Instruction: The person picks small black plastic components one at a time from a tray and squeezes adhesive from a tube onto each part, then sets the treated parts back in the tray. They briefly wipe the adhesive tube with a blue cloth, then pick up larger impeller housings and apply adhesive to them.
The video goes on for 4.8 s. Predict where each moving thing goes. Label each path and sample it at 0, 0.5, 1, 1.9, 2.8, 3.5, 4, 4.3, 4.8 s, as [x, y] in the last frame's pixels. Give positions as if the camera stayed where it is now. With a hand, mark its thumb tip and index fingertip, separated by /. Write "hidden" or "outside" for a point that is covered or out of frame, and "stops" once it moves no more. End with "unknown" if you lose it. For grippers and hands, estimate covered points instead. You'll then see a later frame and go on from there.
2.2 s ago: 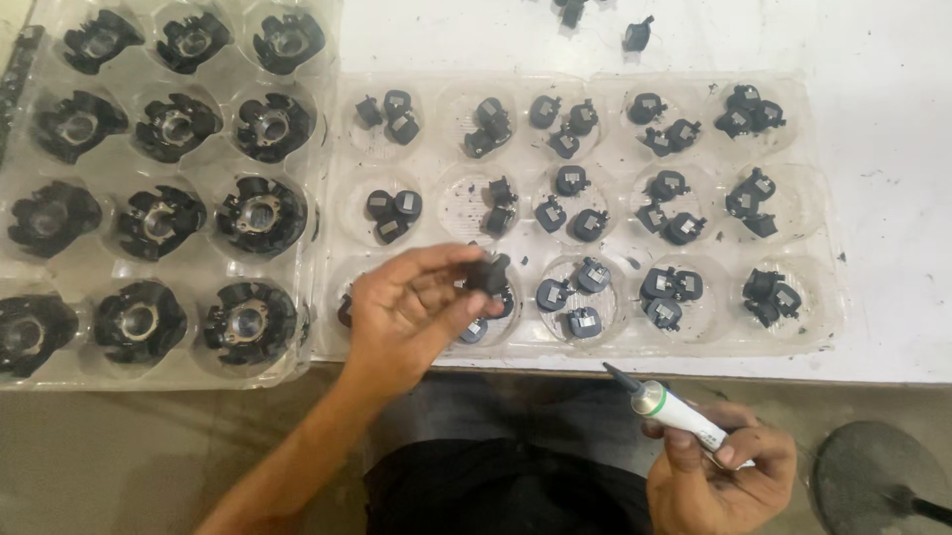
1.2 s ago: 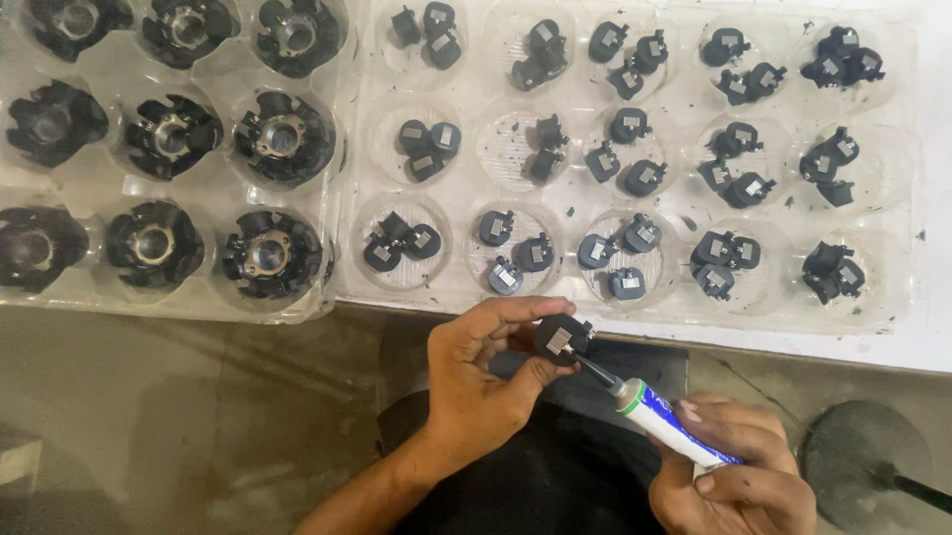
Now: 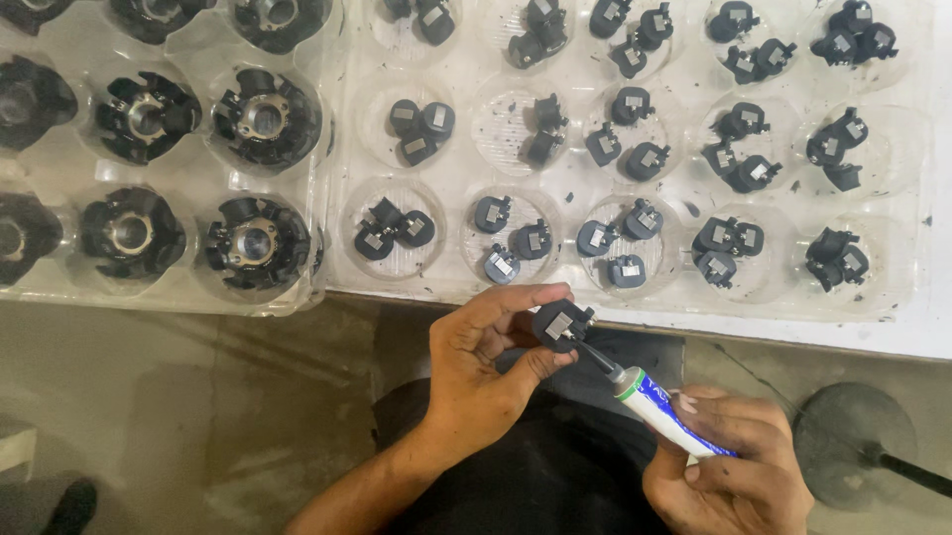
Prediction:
white and blue adhesive tube: [662, 415] [688, 401] [663, 398] [709, 389] [672, 372] [682, 391] [667, 405] stops
small black plastic component: [559, 325] [570, 332] [570, 343] [510, 215] hidden [493, 101] stops
small black plastic component: [543, 149] [543, 149] [543, 149] [543, 149] hidden [535, 279] [558, 322] stops
left hand: [562, 355]/[559, 295] [574, 360]/[573, 301] [562, 369]/[573, 318] [521, 242]/[508, 183] [508, 137]/[539, 127] [546, 307]/[524, 228] [559, 344]/[560, 285] stops
right hand: [657, 422]/[710, 456] [673, 397]/[740, 441] [651, 398]/[706, 434] [702, 377]/[748, 427] [667, 366]/[707, 409] [677, 387]/[726, 420] [654, 406]/[720, 438] [658, 417]/[720, 441] [664, 415]/[722, 438]

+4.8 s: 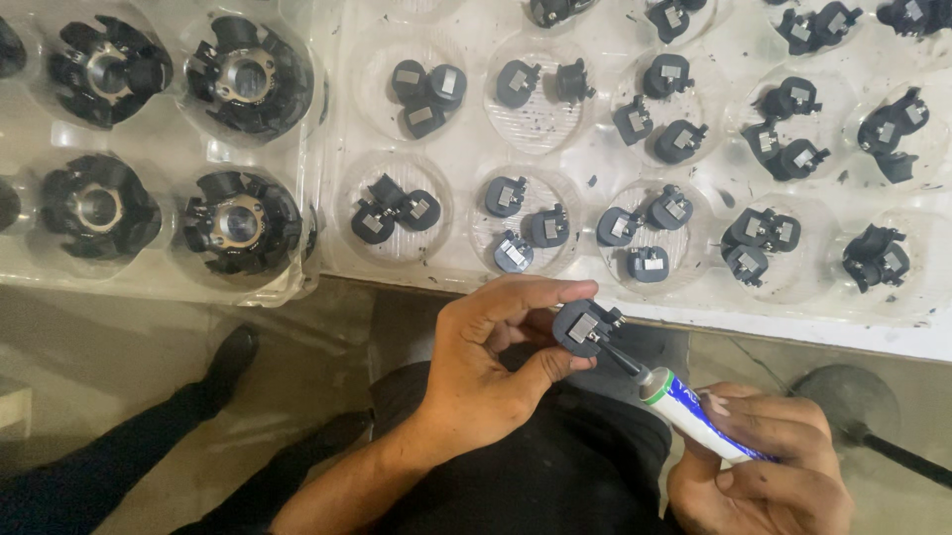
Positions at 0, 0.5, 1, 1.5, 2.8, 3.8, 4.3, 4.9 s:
white and blue adhesive tube: [690, 416] [689, 417] [710, 420] [703, 411] [721, 403] [743, 423] [704, 414] [700, 413]
small black plastic component: [582, 327] [578, 326] [609, 355] [603, 350] [555, 134] stops
small black plastic component: [573, 80] [573, 80] [573, 80] [573, 80] [573, 80] [597, 281] [590, 316] [599, 326]
left hand: [581, 356]/[587, 288] [577, 354]/[579, 289] [599, 382]/[612, 319] [586, 370]/[604, 319] [512, 139]/[551, 109] [612, 308]/[618, 257] [585, 334]/[591, 283] [587, 349]/[606, 290]
right hand: [685, 424]/[748, 455] [687, 421]/[749, 457] [704, 397]/[768, 454] [693, 400]/[756, 451] [706, 393]/[761, 450] [726, 421]/[787, 443] [698, 405]/[762, 454] [690, 408]/[747, 454]

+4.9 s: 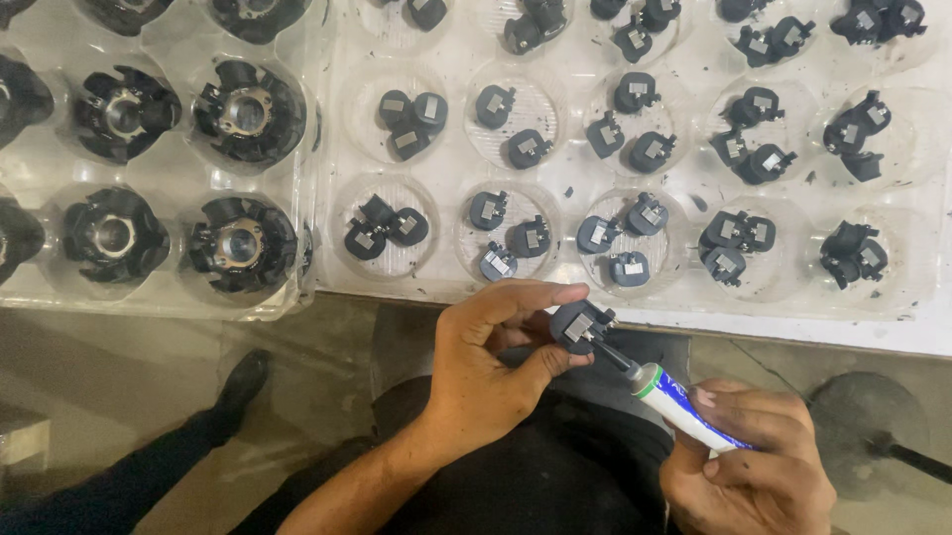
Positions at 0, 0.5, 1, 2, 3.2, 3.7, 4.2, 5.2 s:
white and blue adhesive tube: [683, 412] [683, 412] [682, 413] [700, 414] [727, 399] [721, 402] [727, 402] [685, 413]
small black plastic component: [577, 327] [576, 325] [578, 324] [598, 354] hidden [540, 106] stops
small black plastic component: outside outside outside outside outside hidden hidden [568, 333]
left hand: [569, 352]/[581, 292] [573, 352]/[577, 292] [582, 355]/[581, 292] [584, 379]/[596, 325] [542, 113]/[512, 76] unknown
right hand: [674, 408]/[729, 449] [681, 414]/[727, 454] [675, 415]/[728, 455] [695, 404]/[748, 454] [714, 393]/[760, 446] [711, 396]/[752, 449] [717, 395]/[762, 434] [680, 405]/[736, 450]

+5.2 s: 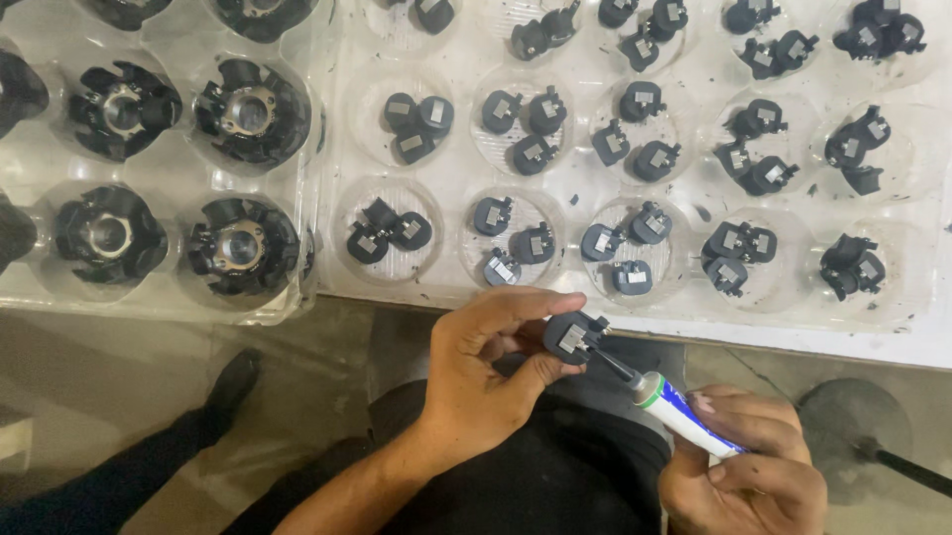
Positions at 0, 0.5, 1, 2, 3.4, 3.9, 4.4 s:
white and blue adhesive tube: [681, 418] [675, 420] [676, 421] [692, 415] [715, 405] [710, 400] [718, 405]
small black plastic component: [570, 337] [574, 339] [572, 336] [595, 356] hidden hidden hidden
left hand: [567, 360]/[575, 303] [573, 365]/[581, 304] [573, 363]/[577, 302] [584, 381]/[597, 327] unknown
right hand: [676, 410]/[732, 455] [671, 421]/[720, 457] [671, 424]/[722, 461] [684, 411]/[738, 454] [703, 396]/[746, 447] [696, 392]/[744, 442] [704, 397]/[742, 453]

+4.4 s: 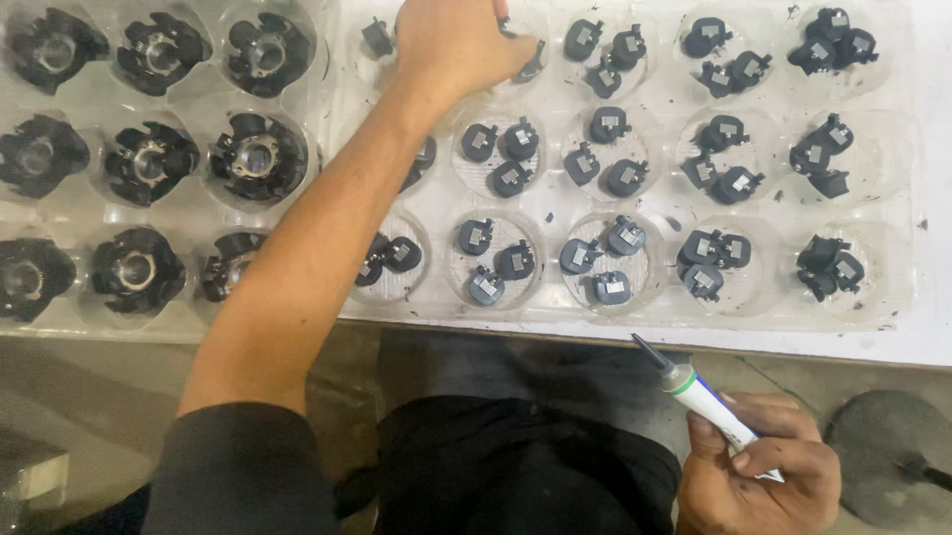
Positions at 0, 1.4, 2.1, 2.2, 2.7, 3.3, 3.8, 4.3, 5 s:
white and blue adhesive tube: [714, 412] [669, 426] [673, 428] [672, 428] [689, 426] [686, 423] [672, 417] [696, 412] [678, 394]
small black plastic component: hidden [561, 343] [566, 340] [565, 339] [575, 348] [585, 362] [573, 356] [503, 92] hidden
left hand: [525, 52]/[495, 25] [557, 363]/[567, 310] [568, 369]/[571, 309] [566, 367]/[569, 306] [581, 378]/[577, 318] [579, 386]/[592, 337] [555, 370]/[593, 338] [505, 120]/[488, 74] [486, 79]/[450, 46]
right hand: [700, 404]/[741, 459] [663, 426]/[710, 466] [668, 435]/[713, 473] [668, 435]/[712, 473] [683, 426]/[735, 463] [681, 426]/[728, 466] [677, 412]/[715, 460] [683, 401]/[728, 454] [669, 393]/[712, 434]

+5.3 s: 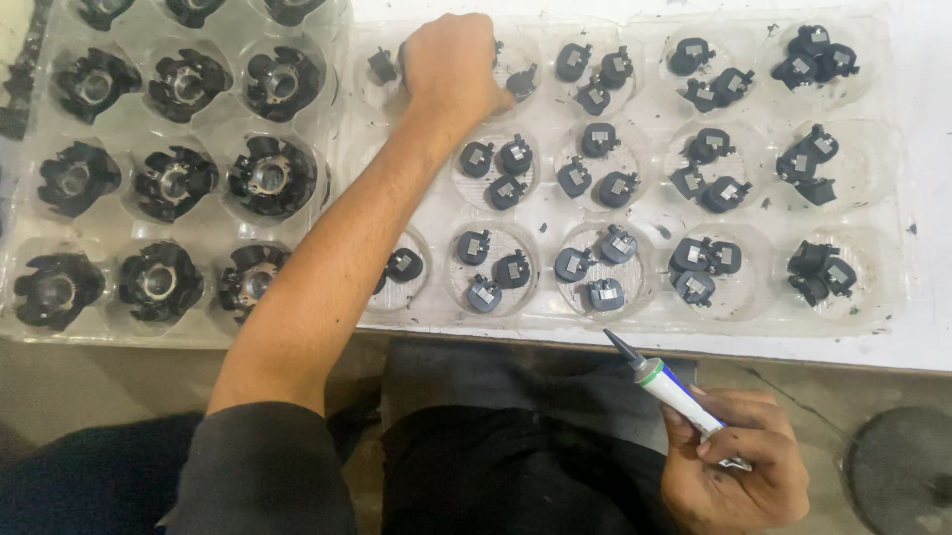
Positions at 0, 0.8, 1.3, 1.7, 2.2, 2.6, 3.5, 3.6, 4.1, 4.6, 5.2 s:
white and blue adhesive tube: [684, 404] [724, 429] [675, 415] [654, 403] [657, 411] [659, 414] [681, 419] [681, 420] [681, 419] [720, 414] [690, 402]
small black plastic component: [521, 83] [569, 263] [546, 319] [555, 329] [560, 335] [558, 334] [586, 366] [585, 365] [578, 359] [534, 213] [516, 64]
left hand: [500, 100]/[481, 66] [591, 295]/[563, 227] [553, 343]/[552, 292] [551, 355]/[565, 297] [559, 363]/[570, 304] [558, 361]/[569, 302] [580, 391]/[593, 341] [579, 390]/[593, 340] [566, 382]/[587, 337] [540, 239]/[532, 185] [508, 77]/[506, 52]
right hand: [670, 399]/[713, 446] [702, 414]/[757, 458] [670, 410]/[713, 450] [658, 399]/[691, 440] [662, 407]/[692, 453] [661, 410]/[694, 454] [678, 425]/[723, 464] [677, 424]/[724, 462] [680, 407]/[720, 456] [702, 407]/[761, 451] [677, 392]/[726, 440]

